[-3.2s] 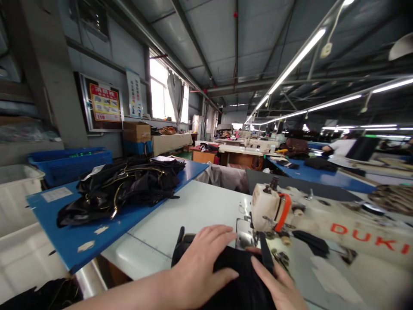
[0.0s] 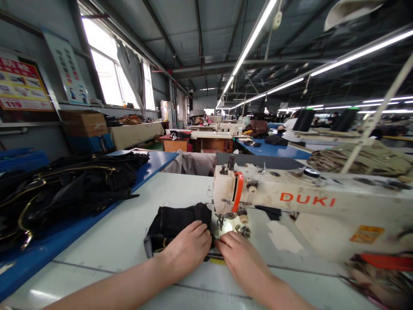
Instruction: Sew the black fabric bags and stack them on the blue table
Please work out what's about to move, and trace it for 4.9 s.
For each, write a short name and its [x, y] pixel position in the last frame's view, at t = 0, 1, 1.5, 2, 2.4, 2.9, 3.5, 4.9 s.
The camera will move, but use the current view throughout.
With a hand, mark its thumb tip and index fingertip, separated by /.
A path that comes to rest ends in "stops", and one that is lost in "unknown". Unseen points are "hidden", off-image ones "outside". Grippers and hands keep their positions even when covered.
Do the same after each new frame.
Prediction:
black fabric bag: [179, 229] [182, 224] [182, 224] [182, 224] [178, 218] [181, 218] [189, 221] [190, 222]
thin white patch: hidden [280, 233] [282, 234] [222, 261] [209, 246] [210, 246] hidden hidden
left hand: [208, 245]/[211, 240] [205, 241]/[213, 238] [204, 240]/[213, 239] [204, 240]/[210, 239] [198, 226]/[205, 224] [202, 231]/[209, 226] [214, 245]/[217, 241] [213, 247]/[218, 246]
right hand: [224, 250]/[217, 252] [294, 240]/[291, 243] [299, 234]/[296, 238] [237, 258]/[231, 266] [222, 243]/[214, 243] [224, 262]/[216, 253] [226, 251]/[222, 255] [226, 247]/[222, 252]

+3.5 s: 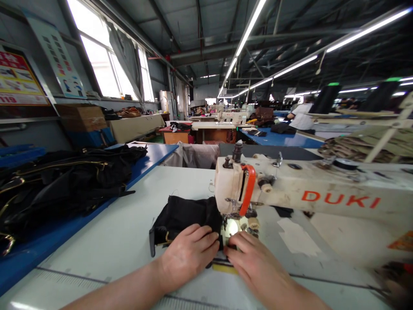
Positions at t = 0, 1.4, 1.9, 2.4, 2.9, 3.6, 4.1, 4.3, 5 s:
black fabric bag: [187, 222] [189, 223] [187, 220] [187, 221] [193, 216] [191, 216] [190, 217] [189, 218] [192, 214]
left hand: [216, 252]/[219, 245] [215, 253]/[221, 250] [209, 254]/[220, 249] [209, 252]/[221, 246] [217, 238]/[227, 234] [217, 236]/[227, 231] [222, 239]/[225, 232] [222, 240]/[224, 233] [221, 233]/[226, 227]
right hand: [230, 257]/[226, 261] [231, 252]/[226, 258] [230, 254]/[224, 255] [229, 256]/[222, 255] [234, 241]/[230, 246] [234, 239]/[231, 245] [235, 241]/[230, 244] [235, 241]/[231, 244] [236, 237]/[232, 241]

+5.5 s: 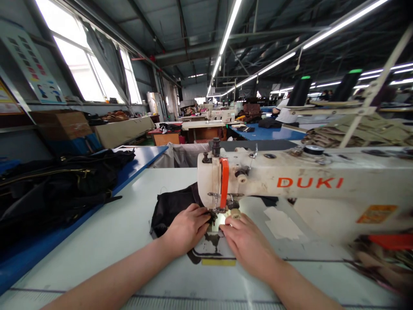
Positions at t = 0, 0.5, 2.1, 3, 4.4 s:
black fabric bag: [179, 211] [158, 231] [57, 306] [136, 293] [142, 283]
left hand: [209, 224]/[213, 220] [179, 258]/[200, 240] [124, 242]/[132, 236] [172, 265]/[187, 236] [185, 241]/[188, 238]
right hand: [225, 232]/[221, 234] [226, 236]/[219, 239] [93, 272]/[94, 264] [181, 251]/[179, 254] [187, 242]/[188, 247]

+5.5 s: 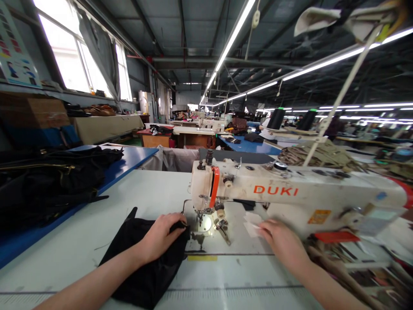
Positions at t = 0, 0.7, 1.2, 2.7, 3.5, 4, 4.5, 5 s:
black fabric bag: [145, 257] [145, 259] [147, 260] [159, 267] [160, 273] [158, 270] [158, 269] [166, 255]
thin white patch: [254, 223] [257, 226] [227, 236] hidden hidden hidden hidden hidden
left hand: [183, 227]/[186, 225] [183, 227]/[186, 225] [182, 227]/[184, 224] [191, 232]/[195, 231] [190, 232]/[194, 230] [183, 233]/[195, 231] [187, 243]/[196, 242] [192, 234]/[200, 234]
right hand: [262, 228]/[259, 233] [267, 224]/[261, 227] [244, 244]/[237, 237] [205, 261]/[198, 257] [206, 249]/[198, 252] [206, 250]/[197, 251] [207, 251]/[197, 252] [207, 244]/[203, 243]

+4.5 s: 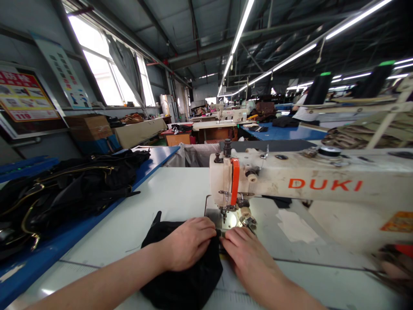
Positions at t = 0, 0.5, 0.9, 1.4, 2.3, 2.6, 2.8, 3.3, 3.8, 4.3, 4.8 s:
black fabric bag: [183, 263] [189, 249] [193, 241] stops
left hand: [210, 240]/[220, 240] [214, 231]/[224, 232] [216, 225]/[226, 225] [217, 222]/[225, 221] [214, 232]/[226, 224] [213, 232]/[225, 227] [214, 231]/[224, 227] [215, 231]/[225, 227] [214, 231]/[224, 227] [214, 230]/[223, 226] [216, 234]/[224, 230]
right hand: [233, 251]/[222, 250] [232, 243]/[227, 241] [235, 235]/[228, 234] [236, 234]/[228, 232] [236, 235]/[227, 234] [235, 235]/[225, 233] [234, 235]/[226, 234] [235, 233]/[228, 234] [232, 225]/[230, 231] [229, 227]/[229, 230] [234, 231]/[232, 234]

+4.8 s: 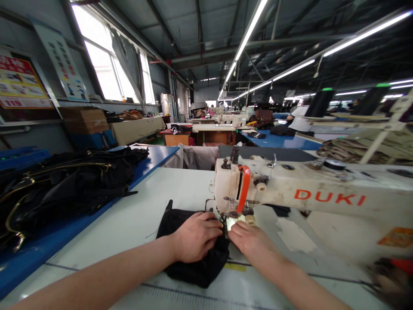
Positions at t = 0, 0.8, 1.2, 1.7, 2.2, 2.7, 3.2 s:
black fabric bag: [193, 246] [193, 245] [193, 244] [192, 238] [193, 236] [177, 265] [160, 269]
left hand: [217, 241]/[225, 237] [216, 238]/[227, 235] [217, 236]/[226, 235] [216, 231]/[226, 228] [218, 228]/[226, 225] [204, 257]/[217, 252] outside/[194, 295]
right hand: [234, 238]/[232, 242] [234, 240]/[232, 241] [234, 241]/[229, 241] [233, 238]/[229, 237] [236, 237]/[234, 242] [238, 241]/[234, 246] [236, 248]/[227, 246]

